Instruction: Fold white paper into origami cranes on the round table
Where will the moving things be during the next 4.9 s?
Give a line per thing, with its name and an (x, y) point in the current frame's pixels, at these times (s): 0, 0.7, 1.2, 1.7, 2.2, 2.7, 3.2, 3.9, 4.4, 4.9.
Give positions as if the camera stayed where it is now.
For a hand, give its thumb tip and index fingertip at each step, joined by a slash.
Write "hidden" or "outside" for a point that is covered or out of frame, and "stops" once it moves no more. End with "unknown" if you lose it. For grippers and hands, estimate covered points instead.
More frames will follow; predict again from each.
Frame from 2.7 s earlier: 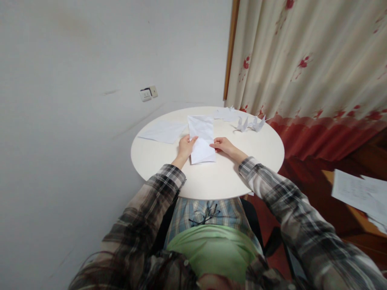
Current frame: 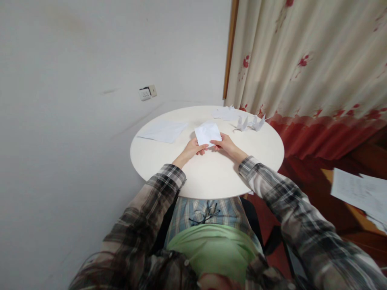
folded white paper sheet: (208, 134) (209, 133) (212, 129) (210, 135) (206, 147) (205, 145) (209, 145) (206, 146) stops
left hand: (208, 145)/(205, 143) (205, 141)/(203, 144) (204, 143)/(207, 145) (197, 138)/(200, 135) (209, 149)/(211, 142) (205, 145)/(204, 140) (206, 148)/(209, 141) (207, 149)/(208, 142) (200, 146)/(198, 140) (197, 146)/(196, 140)
right hand: (210, 142)/(213, 138) (211, 140)/(213, 137) (221, 135)/(223, 135) (222, 138)/(227, 137) (220, 143)/(220, 139) (222, 142)/(222, 135) (227, 140)/(225, 135) (199, 142)/(200, 138) (205, 148)/(207, 141) (219, 145)/(220, 138)

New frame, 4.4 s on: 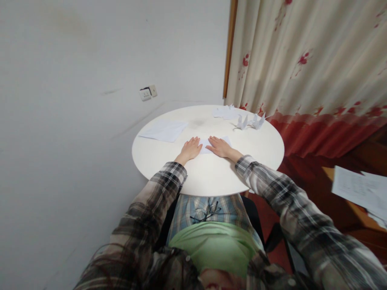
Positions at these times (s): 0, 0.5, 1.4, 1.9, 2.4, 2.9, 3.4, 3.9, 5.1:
folded white paper sheet: (206, 145) (206, 145) (212, 145) (213, 147) (213, 147) (213, 147) (212, 148) (210, 147) (209, 140)
left hand: (201, 145)/(200, 139) (198, 144)/(197, 139) (209, 149)/(209, 143) (210, 152)/(211, 146) (212, 153)/(210, 146) (210, 149)/(209, 147) (208, 147)/(209, 146) (202, 145)/(208, 139) (204, 138)/(207, 140)
right hand: (207, 147)/(208, 139) (220, 144)/(221, 137) (221, 141)/(224, 132) (226, 138)/(228, 131) (223, 140)/(231, 132) (222, 145)/(227, 134) (221, 146)/(224, 134) (218, 147)/(222, 135) (217, 141)/(218, 134)

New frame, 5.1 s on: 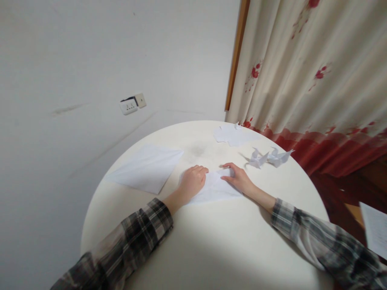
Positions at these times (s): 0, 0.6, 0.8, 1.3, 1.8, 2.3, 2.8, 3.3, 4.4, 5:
left hand: (203, 174)/(208, 175) (202, 171)/(207, 172) (201, 172)/(207, 173) (209, 181)/(209, 173) (211, 187)/(209, 171) (212, 188)/(214, 177) (210, 187)/(211, 175) (206, 181)/(211, 173) stops
right hand: (222, 178)/(223, 168) (221, 174)/(219, 167) (222, 173)/(220, 166) (221, 175)/(224, 162) (221, 177)/(224, 161) (222, 174)/(226, 160) (223, 184)/(216, 179) (221, 190)/(214, 191) (221, 194)/(212, 194) (221, 194)/(211, 193)

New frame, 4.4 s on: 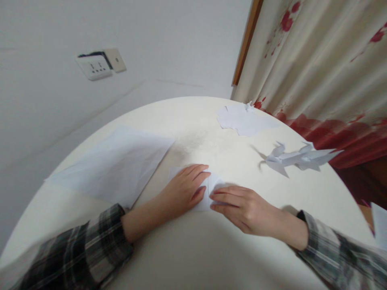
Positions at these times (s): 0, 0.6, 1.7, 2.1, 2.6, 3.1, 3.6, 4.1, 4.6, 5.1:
folded white paper sheet: (208, 192) (208, 192) (207, 192) (207, 192) (206, 190) (206, 192) (208, 192) (209, 191) (212, 199) (215, 201)
left hand: (203, 188)/(211, 177) (202, 188)/(210, 177) (202, 188)/(208, 177) (203, 188)/(207, 177) (203, 188)/(212, 182) (207, 189)/(214, 185) (206, 190)/(216, 183) (211, 197)/(220, 184) (214, 211)/(223, 194) (215, 216)/(226, 199)
right hand: (224, 213)/(211, 211) (225, 213)/(211, 209) (222, 214)/(211, 210) (223, 212)/(210, 207) (223, 229)/(210, 207) (224, 229)/(209, 206) (225, 230)/(210, 207) (228, 229)/(213, 206) (232, 196)/(226, 197) (226, 215)/(235, 200)

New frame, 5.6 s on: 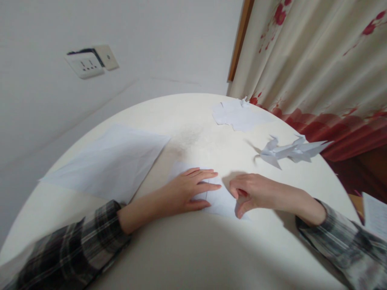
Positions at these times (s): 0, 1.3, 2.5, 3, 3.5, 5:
left hand: (209, 208)/(221, 190) (208, 207)/(219, 191) (205, 202)/(223, 192) (206, 202)/(223, 193) (206, 202)/(222, 193) (207, 201)/(213, 171)
right hand: (236, 220)/(240, 201) (225, 206)/(239, 200) (219, 191)/(233, 187) (221, 191)/(234, 188) (226, 200)/(239, 193) (235, 219)/(238, 194)

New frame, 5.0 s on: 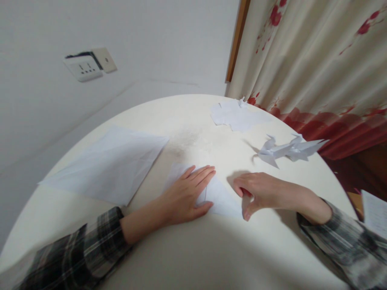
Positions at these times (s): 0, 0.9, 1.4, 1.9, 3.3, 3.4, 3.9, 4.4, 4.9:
folded white paper sheet: (212, 192) (209, 188) (210, 171) (213, 188) (219, 172) (219, 174) (219, 182) stops
left hand: (212, 206)/(218, 174) (216, 212)/(220, 190) (204, 187)/(211, 187) (199, 197)/(206, 189) (188, 159)/(187, 181) (187, 161)/(182, 184) (206, 186)/(211, 182) (211, 196)/(216, 183) (207, 189)/(214, 175)
right hand: (242, 224)/(244, 198) (228, 171)/(234, 184) (236, 168)/(232, 171) (232, 181)/(226, 165) (241, 166)/(235, 161) (240, 167)/(233, 164) (237, 169)/(233, 162) (235, 169)/(242, 145) (235, 170)/(238, 150)

